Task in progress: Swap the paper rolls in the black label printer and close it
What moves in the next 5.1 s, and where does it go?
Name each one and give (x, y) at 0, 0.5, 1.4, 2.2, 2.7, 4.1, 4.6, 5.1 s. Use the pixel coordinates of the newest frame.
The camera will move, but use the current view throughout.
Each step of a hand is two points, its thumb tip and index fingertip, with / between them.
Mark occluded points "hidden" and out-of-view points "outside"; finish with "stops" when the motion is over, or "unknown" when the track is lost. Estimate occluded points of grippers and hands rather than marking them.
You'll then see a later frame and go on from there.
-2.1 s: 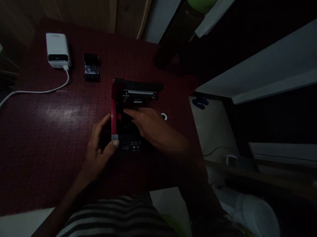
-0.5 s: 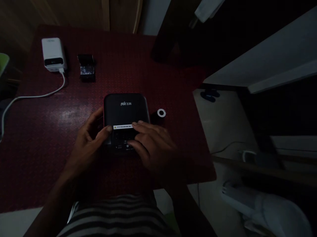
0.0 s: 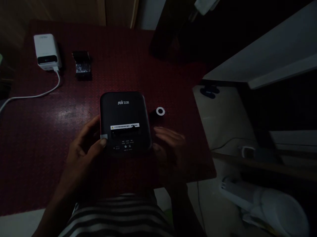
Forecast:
black paper roll with white ends: hidden hidden (124, 121) (141, 122) (151, 140) hidden hidden hidden
black paper roll with white ends: (158, 113) (158, 113) (158, 113) (158, 113) (158, 113) (123, 115) (126, 117) (122, 118)
right hand: (153, 143)/(152, 136) (144, 150)/(149, 134) (151, 132)/(143, 127) (141, 125)/(133, 118) (152, 145)/(147, 134) (131, 118)/(118, 112) (126, 113)/(119, 115) (126, 117)/(110, 123)

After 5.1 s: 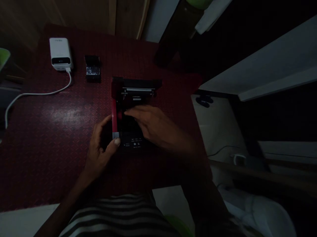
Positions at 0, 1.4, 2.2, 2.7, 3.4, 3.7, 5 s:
black label printer's hinged lid: (137, 88) (134, 112) (136, 87) stops
black paper roll with white ends: (132, 118) hidden hidden hidden (132, 119) (131, 116) (184, 98)
left hand: (119, 136)/(113, 116) (123, 121)/(114, 104) (118, 132)/(115, 115) stops
right hand: (134, 118)/(119, 123) (139, 134)/(130, 137) (139, 148)/(155, 126) (139, 149)/(159, 127) (135, 117)/(124, 118) (129, 109)/(120, 112) (179, 102)/(187, 91)

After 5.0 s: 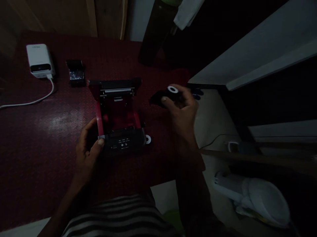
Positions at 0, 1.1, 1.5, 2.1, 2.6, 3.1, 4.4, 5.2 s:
black label printer's hinged lid: (115, 89) (115, 89) (115, 89) (115, 89) (115, 89) (115, 89) (118, 105) (118, 114)
black paper roll with white ends: (146, 140) (147, 140) (166, 158) (113, 120) (119, 120) (115, 120) hidden hidden
black paper roll with white ends: (166, 95) (148, 107) stops
left hand: (104, 135)/(99, 118) (102, 136)/(98, 120) (103, 135)/(99, 118) (103, 137)/(99, 119) (103, 137)/(99, 120) (102, 137)/(99, 120) (101, 107)/(99, 92) (105, 126)/(100, 111)
right hand: (162, 99)/(169, 88) (144, 143)/(144, 135) (157, 165)/(158, 147) (123, 122)/(115, 121) (121, 117)/(115, 119) (127, 123)/(113, 131) (129, 131)/(124, 136) (122, 144)/(124, 130)

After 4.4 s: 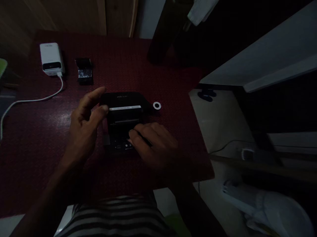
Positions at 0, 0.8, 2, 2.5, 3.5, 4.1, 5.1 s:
black label printer's hinged lid: (124, 104) (123, 113) (124, 96) (123, 87) stops
black paper roll with white ends: hidden hidden (125, 122) (124, 120) (176, 127) (153, 132) (153, 132)
black paper roll with white ends: (155, 107) (155, 107) (155, 107) (155, 107) (155, 107) (155, 107) (164, 115)
left hand: (107, 105)/(105, 90) (110, 125)/(106, 109) (108, 135)/(106, 117) stops
right hand: (133, 132)/(128, 136) (126, 144)/(128, 130) (137, 150)/(144, 132) (124, 114)/(117, 118) (169, 130)/(174, 122) (160, 142)/(157, 126) (160, 126)/(151, 108)

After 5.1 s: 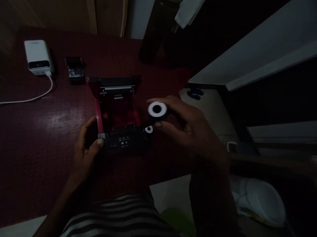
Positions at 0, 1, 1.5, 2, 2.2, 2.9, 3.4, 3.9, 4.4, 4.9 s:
black label printer's hinged lid: (115, 86) (115, 86) (115, 86) (120, 98) (118, 108) (118, 112) (118, 111) (116, 84) stops
black paper roll with white ends: (157, 112) (122, 118) (116, 119) (120, 122) hidden hidden hidden (119, 119) (118, 118) (117, 115)
left hand: (103, 135)/(99, 116) (103, 136)/(99, 116) (99, 132)/(99, 116) (91, 86)/(91, 97) (104, 118)/(93, 102) (103, 126)/(99, 110) (105, 131)/(101, 114) (106, 132)/(102, 114) (102, 135)/(98, 116) (103, 133)/(100, 115)
right hand: (153, 122)/(145, 106) (122, 115)/(114, 119) (121, 125)/(114, 131) (133, 132)/(121, 137) (131, 132)/(121, 137) (131, 137)/(122, 130) (143, 138)/(141, 126) (141, 139)/(141, 126) (119, 115)/(111, 118) (117, 115)/(107, 113)

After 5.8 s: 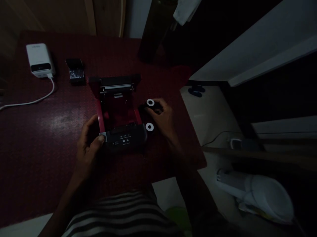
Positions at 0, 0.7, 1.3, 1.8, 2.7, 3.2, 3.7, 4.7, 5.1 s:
black label printer's hinged lid: (116, 85) (116, 85) (116, 85) (116, 85) (116, 85) (120, 96) (119, 108) stops
black paper roll with white ends: (148, 128) (147, 128) (122, 115) (118, 117) (116, 118) (122, 119) hidden hidden hidden
left hand: (103, 132)/(99, 114) (102, 132)/(99, 114) (103, 133)/(99, 115) (103, 133)/(100, 115) (101, 130)/(98, 113) (96, 82)/(99, 94) (109, 121)/(99, 106) (109, 117)/(100, 103) (110, 122)/(101, 105)
right hand: (144, 108)/(147, 103) (147, 134)/(145, 125) (128, 119)/(116, 110) (122, 115)/(112, 116) (123, 123)/(120, 130) (127, 126)/(120, 132) (123, 125)/(116, 133) (131, 127)/(123, 132) (129, 132)/(123, 134)

